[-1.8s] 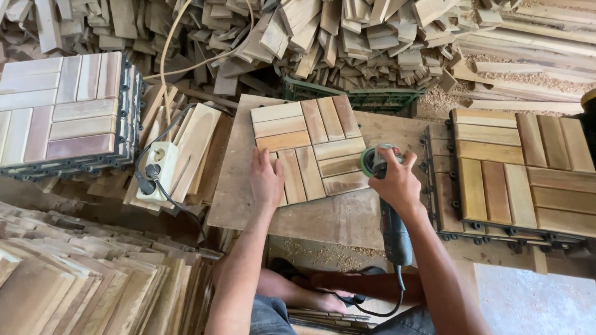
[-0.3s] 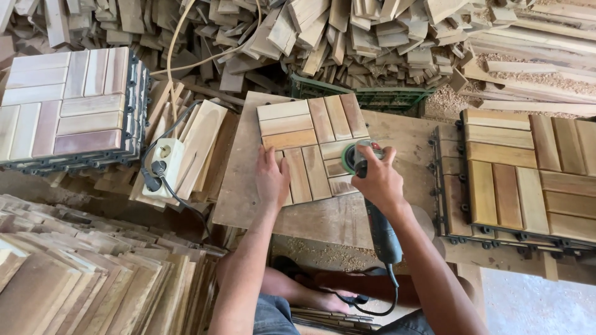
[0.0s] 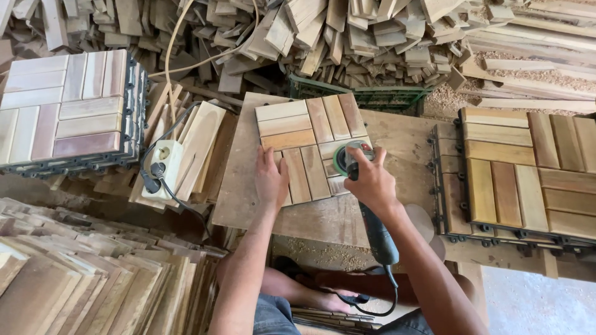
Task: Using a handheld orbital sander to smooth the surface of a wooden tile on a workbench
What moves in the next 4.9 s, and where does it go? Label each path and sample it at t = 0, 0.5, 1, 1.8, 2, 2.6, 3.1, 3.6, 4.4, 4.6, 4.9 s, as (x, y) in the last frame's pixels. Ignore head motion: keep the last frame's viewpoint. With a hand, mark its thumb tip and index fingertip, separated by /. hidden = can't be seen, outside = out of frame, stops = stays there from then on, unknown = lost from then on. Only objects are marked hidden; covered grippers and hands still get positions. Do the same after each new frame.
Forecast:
teal handheld sander with green pad: (370, 202) (394, 196) (394, 192) (349, 204) (370, 197) (366, 192) (378, 186) (365, 186) (387, 180) (385, 179) (356, 184)
right hand: (351, 181)/(350, 152) (377, 176)/(380, 144) (379, 172)/(384, 141) (330, 184)/(326, 153) (352, 177)/(351, 149) (349, 172)/(349, 143) (360, 165)/(362, 137) (349, 165)/(349, 138) (371, 159)/(375, 130) (370, 159)/(375, 130) (338, 165)/(337, 136)

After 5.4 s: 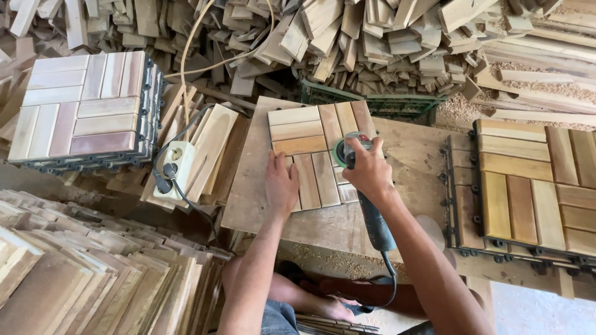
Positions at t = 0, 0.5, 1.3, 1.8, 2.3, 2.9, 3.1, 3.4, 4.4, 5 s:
teal handheld sander with green pad: (368, 193) (379, 191) (403, 188) (407, 191) (408, 223) (408, 191) (404, 185) (371, 196) (371, 215) (408, 214)
right hand: (349, 171)/(348, 144) (360, 170)/(360, 141) (384, 169)/(390, 139) (389, 170)/(395, 140) (388, 199)/(394, 167) (390, 168)/(396, 138) (386, 164)/(394, 134) (351, 177)/(351, 149) (351, 194)/(350, 165) (393, 190)/(400, 160)

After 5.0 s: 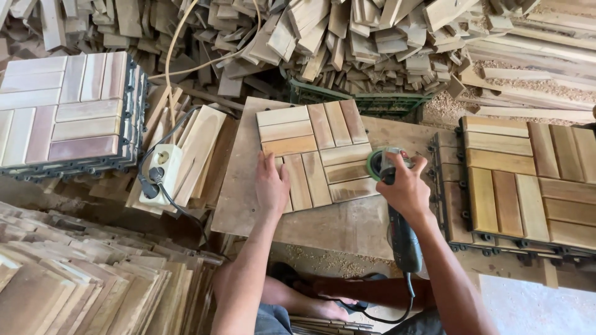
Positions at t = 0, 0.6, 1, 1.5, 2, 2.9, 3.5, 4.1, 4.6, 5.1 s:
teal handheld sander with green pad: (399, 210) (387, 230) (389, 233) (394, 242) (376, 245) (393, 239) (395, 236) (367, 245) (403, 236) (365, 242)
right hand: (383, 187)/(389, 157) (367, 208)/(367, 178) (368, 210)/(371, 181) (373, 220)/(375, 188) (356, 223)/(356, 193) (374, 217)/(379, 184) (376, 213)/(380, 182) (346, 225)/(345, 192) (387, 210)/(392, 180) (347, 221)/(344, 189)

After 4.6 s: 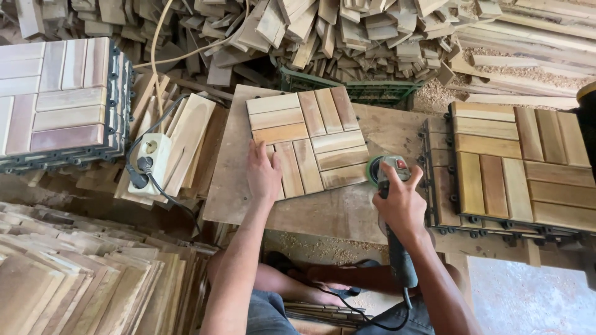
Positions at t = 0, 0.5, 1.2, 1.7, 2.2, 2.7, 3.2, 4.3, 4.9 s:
teal handheld sander with green pad: (396, 221) (359, 229) (366, 224) (384, 214) (374, 219) (374, 214) (368, 220) (399, 218) (397, 212)
right hand: (379, 196)/(385, 167) (340, 209)/(338, 177) (346, 202)/(346, 172) (366, 193)/(367, 162) (354, 197)/(355, 166) (354, 193)/(354, 162) (348, 199)/(348, 169) (380, 195)/(383, 165) (380, 189)/(384, 159)

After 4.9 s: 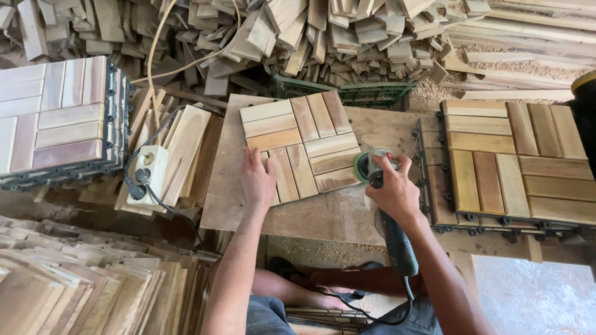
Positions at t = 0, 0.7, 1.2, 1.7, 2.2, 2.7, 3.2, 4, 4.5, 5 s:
teal handheld sander with green pad: (390, 212) (359, 226) (391, 214) (373, 214) (378, 215) (347, 227) (391, 213) (363, 205) (373, 194) (349, 198)
right hand: (372, 190)/(375, 160) (339, 206)/(334, 174) (374, 191)/(377, 161) (355, 193)/(356, 163) (358, 194)/(361, 162) (328, 207)/(323, 176) (374, 190)/(379, 160) (343, 185)/(343, 154) (355, 174)/(358, 144) (329, 178)/(326, 148)

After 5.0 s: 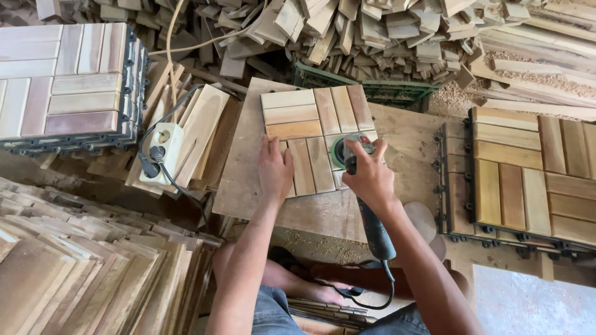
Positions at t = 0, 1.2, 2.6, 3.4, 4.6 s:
teal handheld sander with green pad: (367, 197) (390, 196) (384, 192) (350, 201) (397, 191)
right hand: (349, 176)/(349, 144) (371, 176)/(375, 144) (367, 171)/(370, 141) (331, 179)/(329, 148) (380, 169)/(386, 138)

